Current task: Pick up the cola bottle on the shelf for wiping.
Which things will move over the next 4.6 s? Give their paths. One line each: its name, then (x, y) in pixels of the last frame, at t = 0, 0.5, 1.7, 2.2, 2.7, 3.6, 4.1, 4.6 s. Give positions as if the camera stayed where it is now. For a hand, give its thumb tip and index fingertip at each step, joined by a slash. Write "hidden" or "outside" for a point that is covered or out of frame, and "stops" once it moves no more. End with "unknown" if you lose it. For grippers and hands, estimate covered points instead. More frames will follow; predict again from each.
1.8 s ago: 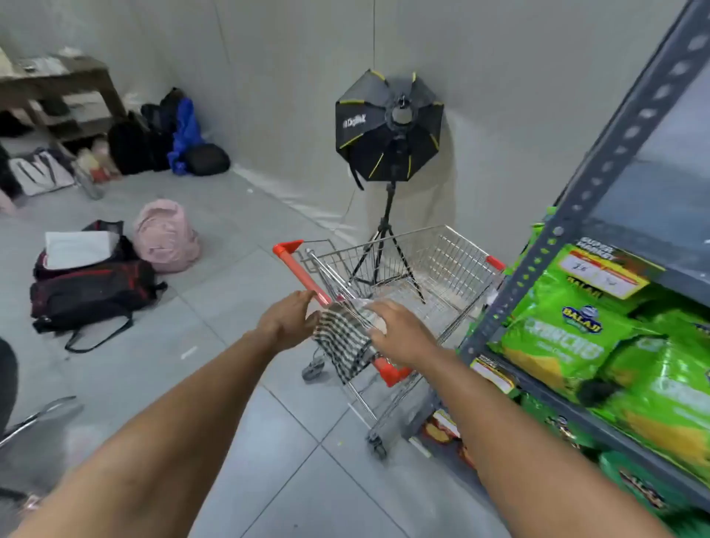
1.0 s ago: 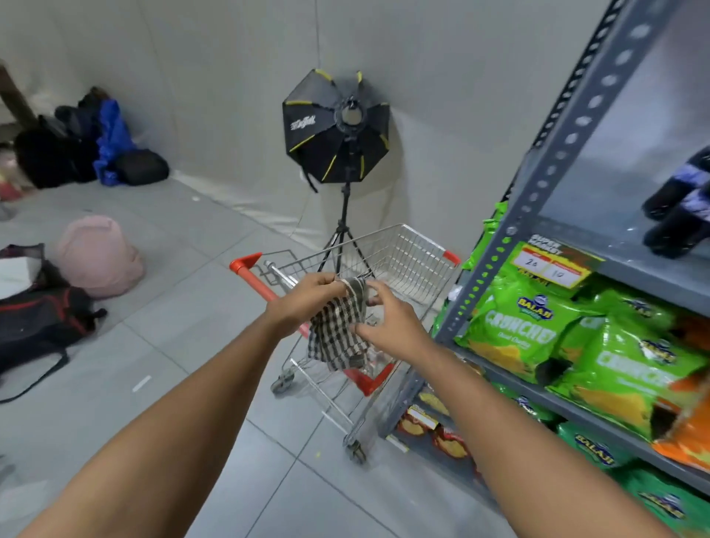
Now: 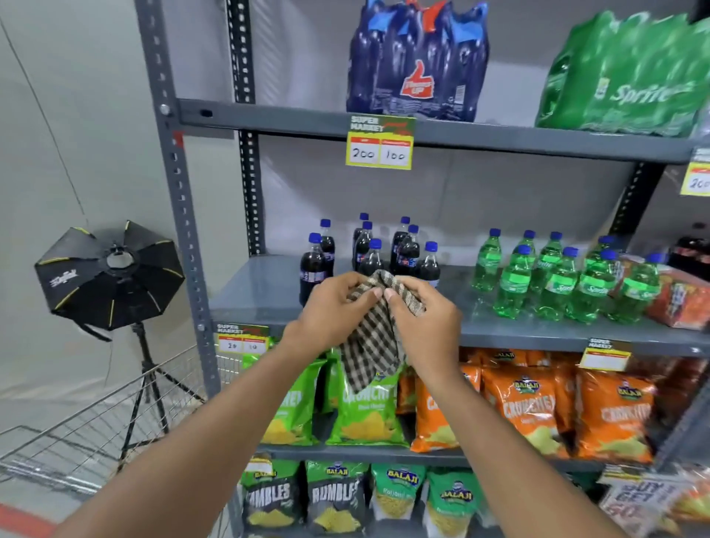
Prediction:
checkered cloth rag: (373, 331) (431, 325) (423, 330) (432, 338) (425, 285) (442, 301) (432, 286) (428, 274)
small cola bottle with blue cap: (373, 270) (373, 270) (373, 270) (372, 278) (384, 278) (393, 264) (385, 266) (392, 269)
left hand: (378, 288)/(376, 292) (410, 330)/(430, 309) (379, 242)/(377, 235) (386, 246)/(393, 243) (395, 231)/(406, 239) (400, 214)/(410, 229) (386, 219)/(400, 233) (400, 215)/(415, 232)
right hand: (389, 292)/(394, 279) (421, 327)/(435, 289) (419, 311)/(422, 285) (424, 317)/(427, 293) (431, 270)/(418, 243) (403, 308)/(386, 303) (398, 304)/(379, 297) (407, 282)/(385, 268)

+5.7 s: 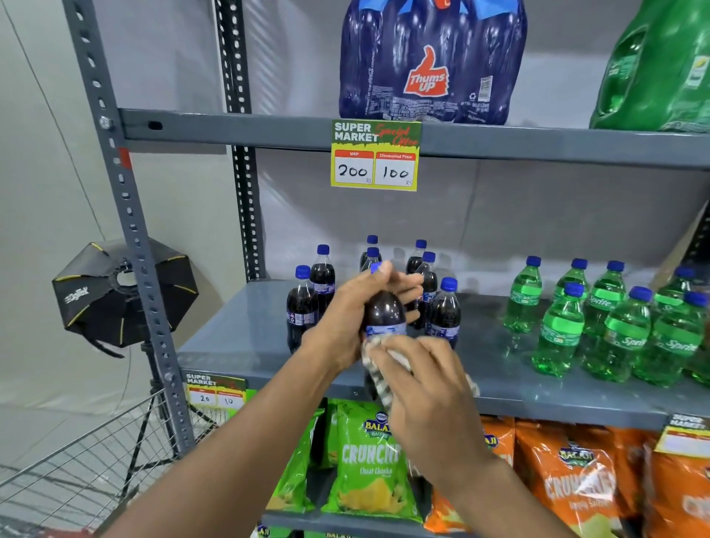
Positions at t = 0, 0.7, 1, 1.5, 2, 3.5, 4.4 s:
checkered cloth rag: (397, 368) (421, 355) (388, 372) (376, 410) (402, 354) (375, 403) (445, 448)
small cola bottle with blue cap: (384, 328) (385, 325) (373, 328) (364, 331) (376, 341) (361, 324) (367, 323)
left hand: (393, 263)/(409, 279) (393, 258)/(409, 275) (378, 260)/(399, 278) (360, 259)/(391, 276) (389, 263)/(421, 284) (361, 258)/(383, 278) (373, 279)/(393, 281)
right hand: (409, 377)/(377, 347) (398, 363)/(373, 335) (400, 380)/(368, 349) (400, 400)/(367, 368) (418, 326)/(387, 292) (390, 401)/(352, 379) (458, 427)/(425, 385)

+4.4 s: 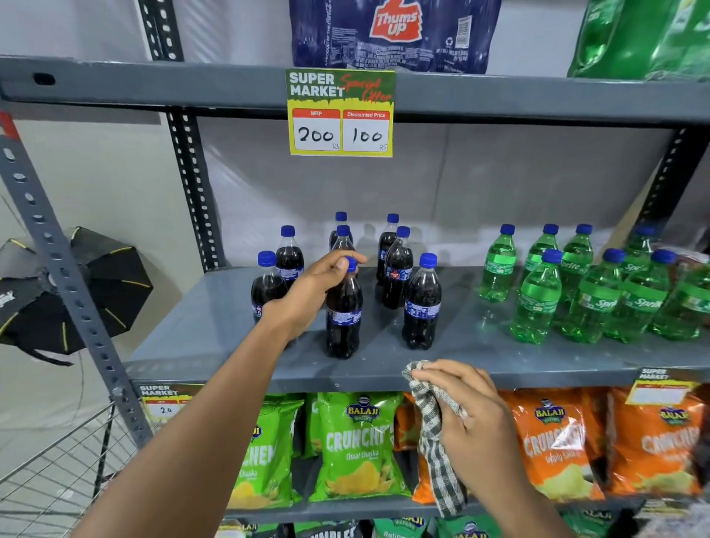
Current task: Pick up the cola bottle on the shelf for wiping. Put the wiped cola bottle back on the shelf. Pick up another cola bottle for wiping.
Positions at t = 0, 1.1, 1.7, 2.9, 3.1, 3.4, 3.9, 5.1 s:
checkered cloth rag: (437, 435) (513, 438) (544, 404) (473, 330) (505, 362) (467, 334) (461, 342) (487, 437)
small cola bottle with blue cap: (422, 304) (434, 306) (474, 308) (476, 336) (460, 318) (467, 339) (455, 337) (453, 367)
left hand: (347, 261)/(369, 262) (444, 269)/(448, 268) (469, 228)/(487, 250) (468, 234)/(501, 265) (448, 227)/(481, 255) (463, 231)/(505, 262) (465, 239)/(488, 259) (424, 243)/(460, 289)
right hand: (448, 410)/(413, 372) (521, 424)/(491, 375) (547, 377)/(535, 334) (505, 316)/(459, 289) (486, 382)/(438, 354) (502, 326)/(458, 293) (487, 343)/(444, 307) (480, 377)/(486, 333)

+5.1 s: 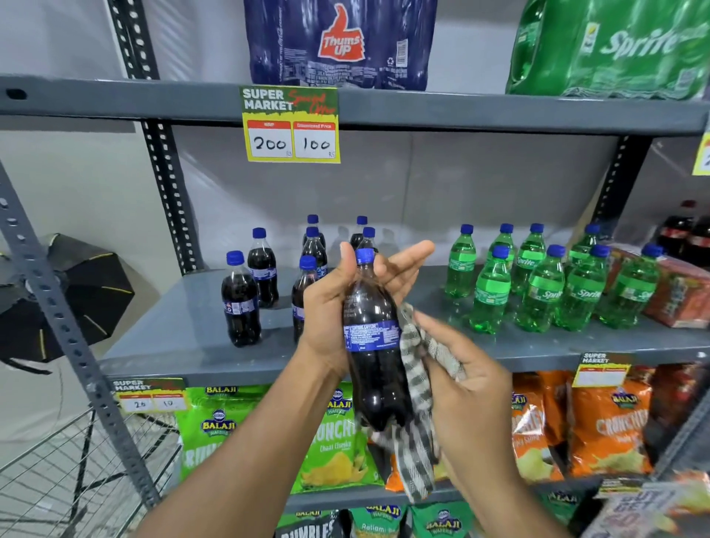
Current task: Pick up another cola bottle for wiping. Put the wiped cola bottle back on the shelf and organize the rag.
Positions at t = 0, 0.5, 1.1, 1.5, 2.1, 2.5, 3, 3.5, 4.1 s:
checkered cloth rag: (416, 405) (424, 425) (407, 447) (397, 415) (413, 374) (409, 402) (476, 440) (487, 410) (498, 376)
small cola bottle with blue cap: (374, 339) (385, 353) (371, 335) (390, 340) (398, 362) (393, 353) (384, 306) (376, 297) (375, 299)
left hand: (363, 238)/(392, 277) (386, 248)/(404, 290) (362, 240)/(386, 279) (382, 250)/(402, 287) (407, 266)/(435, 300) (392, 261)/(425, 287) (393, 248)/(410, 262) (390, 253)/(395, 256) (390, 261)/(380, 244)
right hand: (417, 356)/(412, 314) (412, 362)/(410, 327) (422, 422)/(408, 389) (415, 419)/(380, 395) (436, 357)/(412, 333) (435, 382)/(399, 365) (486, 412)/(463, 381) unknown

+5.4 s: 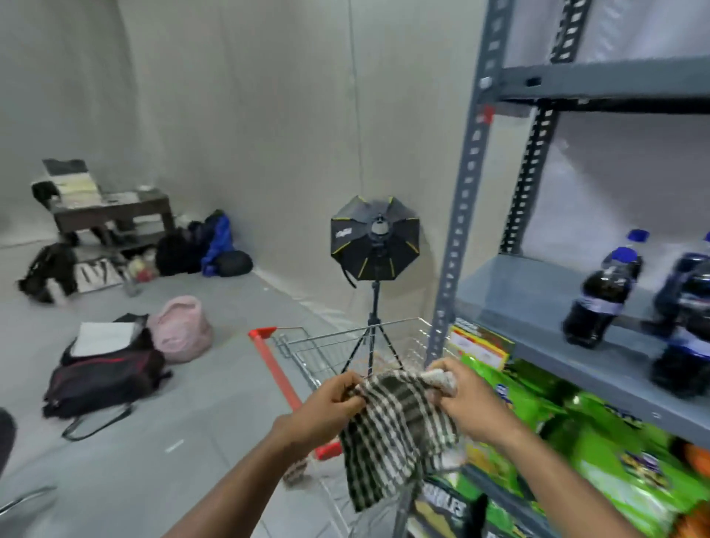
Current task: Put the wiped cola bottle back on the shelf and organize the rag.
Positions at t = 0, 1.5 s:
checkered cloth rag: (394, 433) (297, 415)
left hand: (360, 403)/(370, 399) (292, 412)/(299, 389)
right hand: (426, 397)/(429, 385) (301, 396)/(299, 401)

